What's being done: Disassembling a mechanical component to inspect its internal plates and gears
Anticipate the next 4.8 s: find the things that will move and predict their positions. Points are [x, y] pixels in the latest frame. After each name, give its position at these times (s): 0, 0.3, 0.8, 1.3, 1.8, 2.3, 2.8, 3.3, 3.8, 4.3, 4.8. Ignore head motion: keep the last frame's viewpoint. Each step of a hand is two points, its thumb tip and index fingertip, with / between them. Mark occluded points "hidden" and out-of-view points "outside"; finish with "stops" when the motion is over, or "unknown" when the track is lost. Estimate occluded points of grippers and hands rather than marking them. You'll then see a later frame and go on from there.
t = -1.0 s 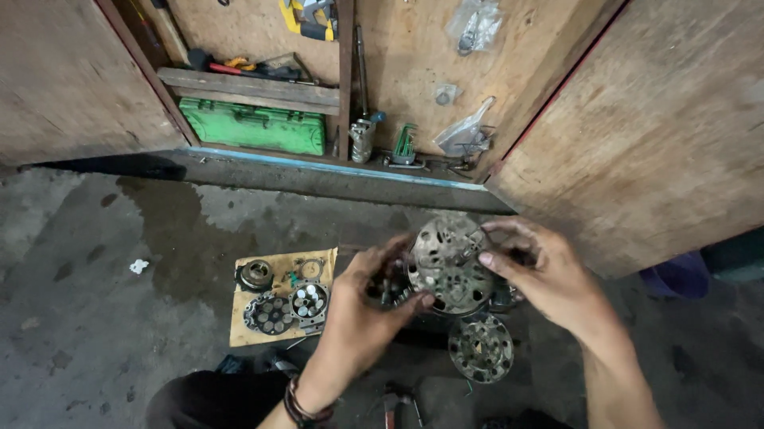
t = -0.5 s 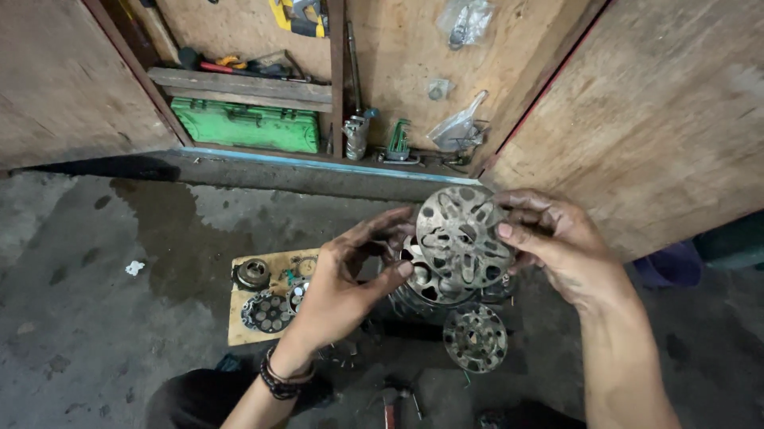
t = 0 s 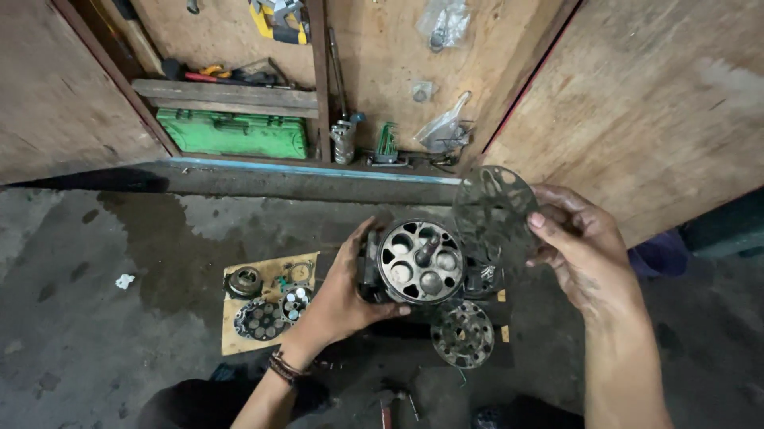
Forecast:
thin round perforated valve plate: [495, 214] [530, 231] [536, 250] [544, 258] [548, 267] [538, 288] [538, 295] [532, 300] [512, 298] [487, 284] [463, 268]
left hand: [405, 315]/[376, 221] [403, 313]/[378, 228] [396, 290]/[358, 242] [366, 261]/[361, 231] [361, 246]/[365, 231] [360, 237]/[368, 228] [358, 222]/[365, 226] [369, 212]/[377, 215] [381, 210]/[389, 215] [367, 210]/[384, 206] [416, 279]/[419, 258]
right hand: [535, 219]/[531, 191] [568, 244]/[564, 214] [575, 262]/[569, 235] [582, 278]/[575, 251] [584, 287]/[578, 262] [578, 295]/[570, 269] [577, 302]/[568, 277] [570, 310]/[561, 281] [552, 312]/[547, 279] [520, 309]/[527, 278] [490, 292]/[505, 261]

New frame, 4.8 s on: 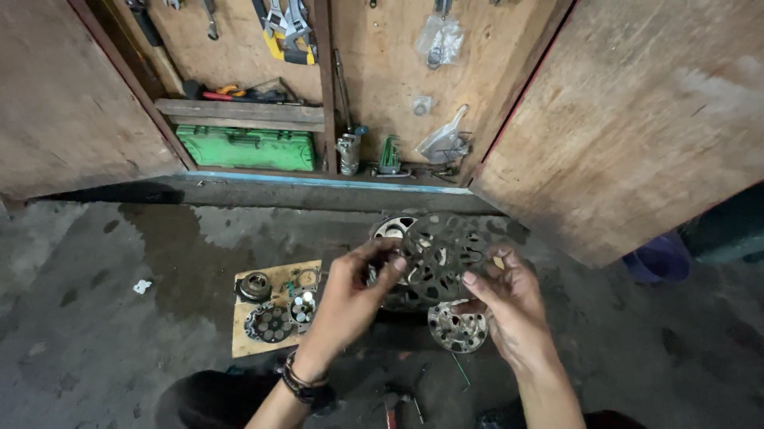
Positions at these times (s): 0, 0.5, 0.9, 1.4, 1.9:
thin round perforated valve plate: [444, 256] [432, 248] [444, 249] [567, 234] [476, 245]
left hand: [399, 263]/[403, 246] [393, 262]/[393, 249] [380, 255]/[391, 246] [330, 267]/[340, 257] [360, 267]/[371, 254]
right hand: [471, 279]/[485, 252] [464, 270]/[471, 237] [480, 267]/[482, 236] [601, 262]/[606, 232] [514, 266]/[518, 230]

